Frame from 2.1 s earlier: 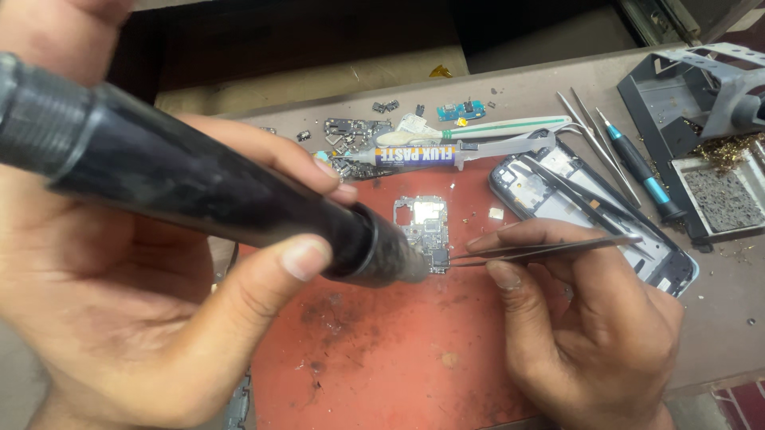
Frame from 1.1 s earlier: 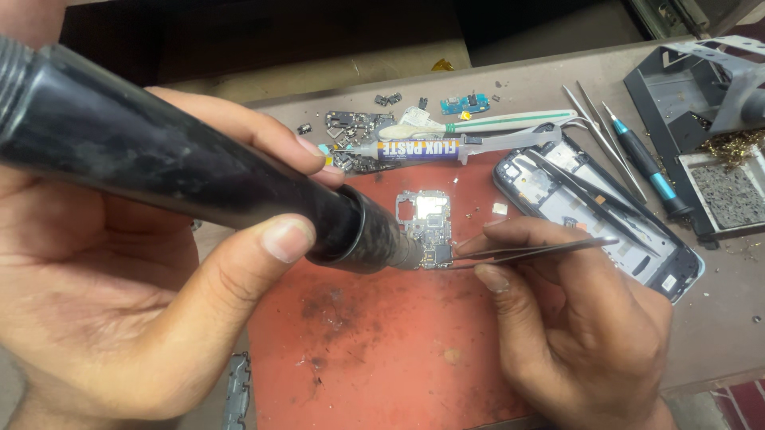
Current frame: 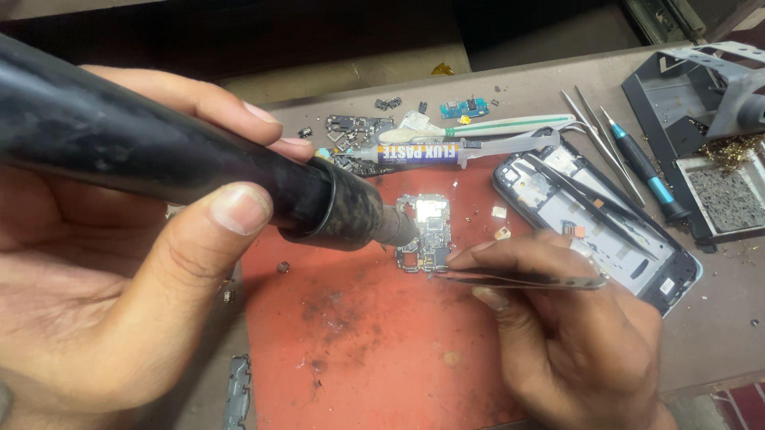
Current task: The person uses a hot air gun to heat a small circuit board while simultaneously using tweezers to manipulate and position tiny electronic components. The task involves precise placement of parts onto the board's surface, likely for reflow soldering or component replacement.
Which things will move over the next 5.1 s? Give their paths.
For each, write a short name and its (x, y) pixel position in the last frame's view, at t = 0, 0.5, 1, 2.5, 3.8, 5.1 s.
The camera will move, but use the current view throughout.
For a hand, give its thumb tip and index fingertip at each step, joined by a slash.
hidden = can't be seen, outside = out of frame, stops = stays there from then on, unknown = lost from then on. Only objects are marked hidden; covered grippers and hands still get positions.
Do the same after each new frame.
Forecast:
black hot air gun: (149, 149) (145, 151) (154, 159) (176, 169) (192, 173) (215, 178)
fine-tipped metal tweezers: (520, 281) (515, 281) (512, 276) (546, 253) (551, 244) (543, 244)
left hand: (247, 180)/(209, 136) (245, 182)/(201, 134) (264, 195)/(222, 154) (283, 204)/(159, 74) (298, 215)/(160, 90) (295, 206)/(95, 15)
right hand: (475, 274)/(493, 244) (480, 274)/(493, 250) (478, 275)/(488, 252) (502, 256)/(518, 225) (501, 247)/(523, 213) (494, 246)/(512, 213)

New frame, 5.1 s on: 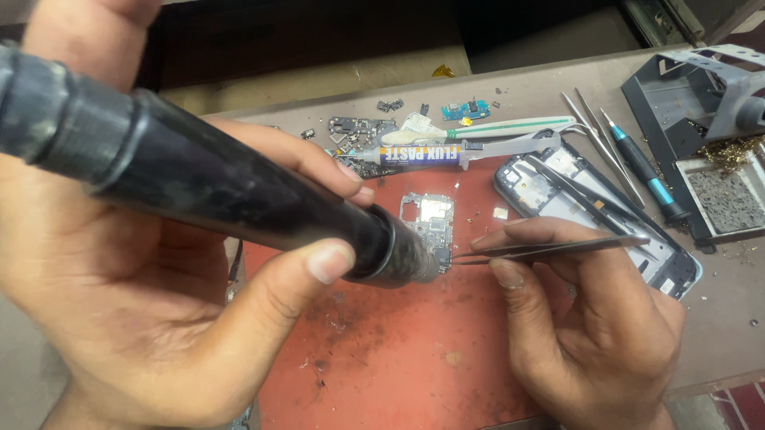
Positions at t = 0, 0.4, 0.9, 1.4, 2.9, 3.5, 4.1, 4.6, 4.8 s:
black hot air gun: (233, 185) (217, 177) (230, 184) (232, 185) (230, 181) (217, 178) (245, 188) (235, 185) (222, 182)
left hand: (311, 213)/(119, 24) (321, 219)/(154, 52) (310, 211)/(134, 33) (317, 210)/(128, 20) (305, 198)/(141, 40) (314, 209)/(134, 31) (325, 221)/(154, 26) (333, 217)/outside (332, 217)/outside
right hand: (501, 252)/(520, 220) (499, 251)/(517, 215) (503, 262)/(520, 224) (500, 258)/(520, 222) (506, 251)/(529, 217) stops

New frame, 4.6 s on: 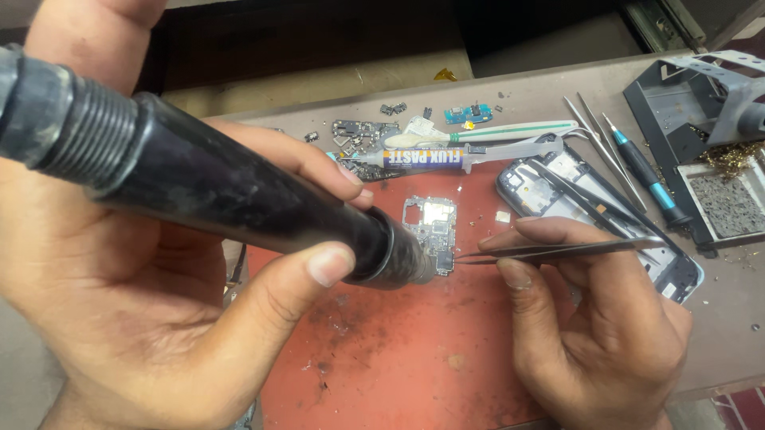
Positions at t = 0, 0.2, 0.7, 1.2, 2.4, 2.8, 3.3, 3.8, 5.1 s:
black hot air gun: (235, 188) (223, 185) (158, 140) (161, 145) (167, 147) (169, 146) (172, 147) (167, 146) (167, 152)
fine-tipped metal tweezers: (559, 252) (558, 253) (539, 267) (529, 274) (528, 275) (547, 283) (538, 293) (527, 289) (534, 287)
left hand: (333, 219)/outside (333, 219)/outside (259, 169)/(183, 103) (274, 167)/(161, 77) (282, 179)/(155, 64) (282, 182)/(146, 63) (286, 180)/(148, 60) (284, 181)/(140, 65) (284, 183)/(150, 74)
right hand: (508, 252)/(536, 216) (506, 252)/(534, 217) (495, 266)/(515, 223) (489, 270)/(508, 234) (489, 270)/(511, 230) (493, 272)/(521, 251) (485, 278)/(511, 254) (480, 276)/(502, 258) (493, 277)/(512, 260)

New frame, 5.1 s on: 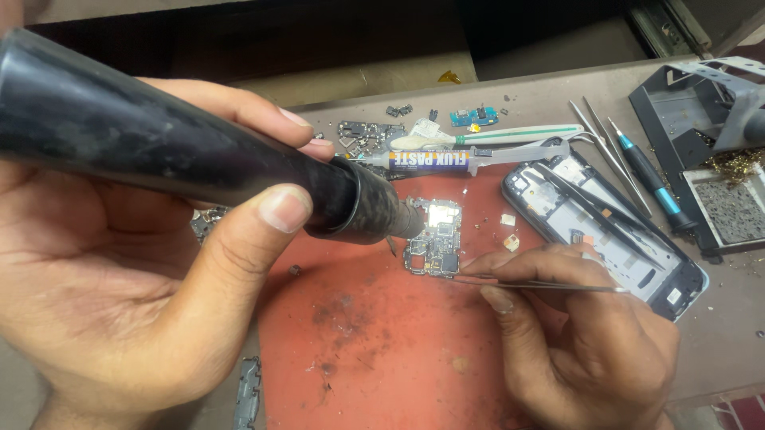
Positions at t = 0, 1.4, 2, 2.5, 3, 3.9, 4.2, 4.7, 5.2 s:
black hot air gun: (174, 148) (181, 146) (183, 148) (186, 149) (183, 147) (189, 148) (198, 155) stops
left hand: (287, 179)/(159, 73) (292, 189)/(174, 82) (295, 187)/(179, 76) (298, 185)/(184, 85) (298, 185)/(184, 80) (296, 192)/(178, 84) (302, 197)/(128, 38) (306, 189)/(146, 26) (311, 197)/(180, 58)

